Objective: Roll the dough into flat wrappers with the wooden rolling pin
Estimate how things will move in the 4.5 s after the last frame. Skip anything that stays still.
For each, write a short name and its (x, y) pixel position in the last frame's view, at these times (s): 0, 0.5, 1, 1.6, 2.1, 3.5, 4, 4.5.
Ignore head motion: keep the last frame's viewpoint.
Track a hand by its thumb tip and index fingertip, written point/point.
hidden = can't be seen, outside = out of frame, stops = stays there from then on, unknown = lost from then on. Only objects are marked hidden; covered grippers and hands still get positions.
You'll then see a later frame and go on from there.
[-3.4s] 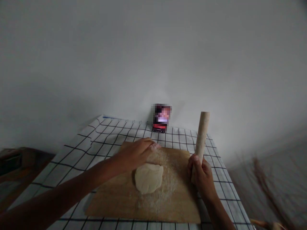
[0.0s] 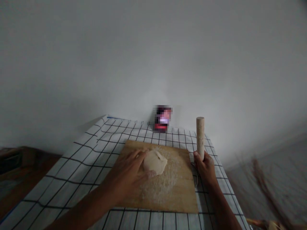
flat piece of dough: (155, 162) (159, 157) (157, 168) (154, 178) (152, 174) stops
wooden rolling pin: (201, 146) (198, 146) (185, 156) (189, 159) (205, 158) (165, 174) (167, 171) (165, 163)
left hand: (150, 170)/(150, 153) (152, 170)/(164, 161) (156, 163)/(159, 155) (165, 168)/(170, 165) (186, 165)/(187, 149) (158, 162)/(163, 150) (155, 156)/(160, 148) (155, 148)/(159, 143)
right hand: (194, 152)/(197, 160) (193, 153)/(197, 161) (188, 170)/(196, 177) (189, 169)/(191, 175) (201, 166)/(201, 176) (183, 171)/(180, 162) (177, 175)/(180, 169) (178, 154)/(179, 160)

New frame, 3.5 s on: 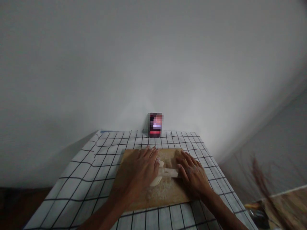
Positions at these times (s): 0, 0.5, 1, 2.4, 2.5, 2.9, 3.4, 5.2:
wooden rolling pin: (166, 172) (167, 169) (164, 163) (160, 163) (159, 162) (160, 166) (159, 178) (170, 154)
left hand: (157, 163)/(160, 152) (154, 158)/(157, 151) (153, 151)/(156, 147) (152, 152)/(156, 146) (151, 150)/(155, 145) (147, 160)/(153, 148) (145, 184)/(150, 165) unknown
right hand: (181, 166)/(177, 159) (176, 170)/(178, 165) (174, 153)/(176, 159) (172, 156)/(176, 164) (172, 153)/(175, 161) (172, 161)/(169, 158) (172, 181)/(171, 176) (175, 162)/(177, 163)

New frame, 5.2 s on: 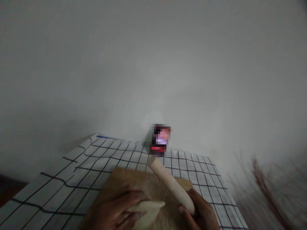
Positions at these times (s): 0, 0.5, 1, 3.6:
flat piece of dough: hidden (142, 213) (142, 213) (142, 220)
wooden rolling pin: (175, 188) (169, 199) (159, 218) (175, 183)
right hand: (180, 206)/(183, 208) (180, 216)/(188, 223) unknown

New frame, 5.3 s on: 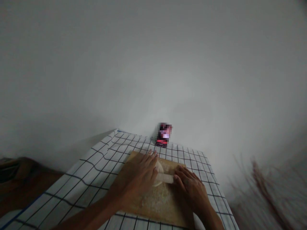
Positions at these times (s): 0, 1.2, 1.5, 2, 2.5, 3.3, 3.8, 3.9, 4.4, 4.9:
flat piece of dough: (158, 172) (158, 172) (158, 172) (158, 172) (158, 172) (155, 181) (153, 178) stops
wooden rolling pin: (164, 178) (164, 186) (157, 183) (160, 174) (171, 177) (178, 160) (176, 164) (170, 171) (166, 177) (165, 184)
right hand: (177, 178)/(174, 174) (176, 192)/(174, 183) (170, 184)/(168, 180) (170, 172)/(167, 165) (181, 187)/(179, 182) (183, 170)/(184, 171) (182, 173)/(184, 176) (179, 179)/(182, 182) (177, 175)/(179, 176) (181, 184)/(177, 174)

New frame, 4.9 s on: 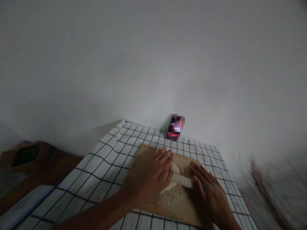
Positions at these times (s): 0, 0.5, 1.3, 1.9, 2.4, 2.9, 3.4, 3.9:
flat piece of dough: (171, 179) (171, 179) (171, 179) (172, 179) (173, 173) stops
wooden rolling pin: (179, 180) (180, 172) (178, 190) (201, 168) (195, 167) (179, 180) (181, 176) (182, 190)
left hand: (172, 168)/(176, 156) (172, 159)/(175, 152) (168, 185)/(175, 169) (167, 174)/(167, 167) (170, 152)/(172, 154) (169, 165)/(173, 156) (170, 163)/(173, 154) (155, 177)/(161, 163)
right hand: (195, 180)/(191, 169) (195, 165)/(191, 160) (192, 200)/(191, 191) (215, 179)/(217, 193) (209, 176)/(209, 190) (191, 178)/(196, 184) (194, 171)/(190, 160) (199, 203)/(199, 192)

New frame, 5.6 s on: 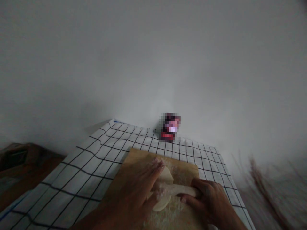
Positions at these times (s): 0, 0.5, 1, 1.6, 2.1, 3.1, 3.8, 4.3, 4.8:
flat piece of dough: (162, 185) (163, 192) (165, 174) (171, 179) (164, 177) (159, 184) stops
wooden rolling pin: (177, 190) (191, 167) (199, 163) (206, 160) (186, 170) (166, 187) (169, 173) (175, 174) (172, 177)
left hand: (156, 180)/(164, 162) (158, 189)/(162, 174) (154, 195)/(171, 179) (174, 185)/(181, 168) (158, 188)/(168, 186) (155, 181)/(160, 162) (157, 156)/(161, 146) (159, 166)/(163, 161) (158, 171)/(164, 160)
right hand: (185, 194)/(195, 198) (195, 182)/(205, 190) (201, 178)/(203, 183) (206, 175)/(210, 183) (192, 185)/(203, 194) (181, 191)/(177, 173) (184, 162)/(180, 162) unknown

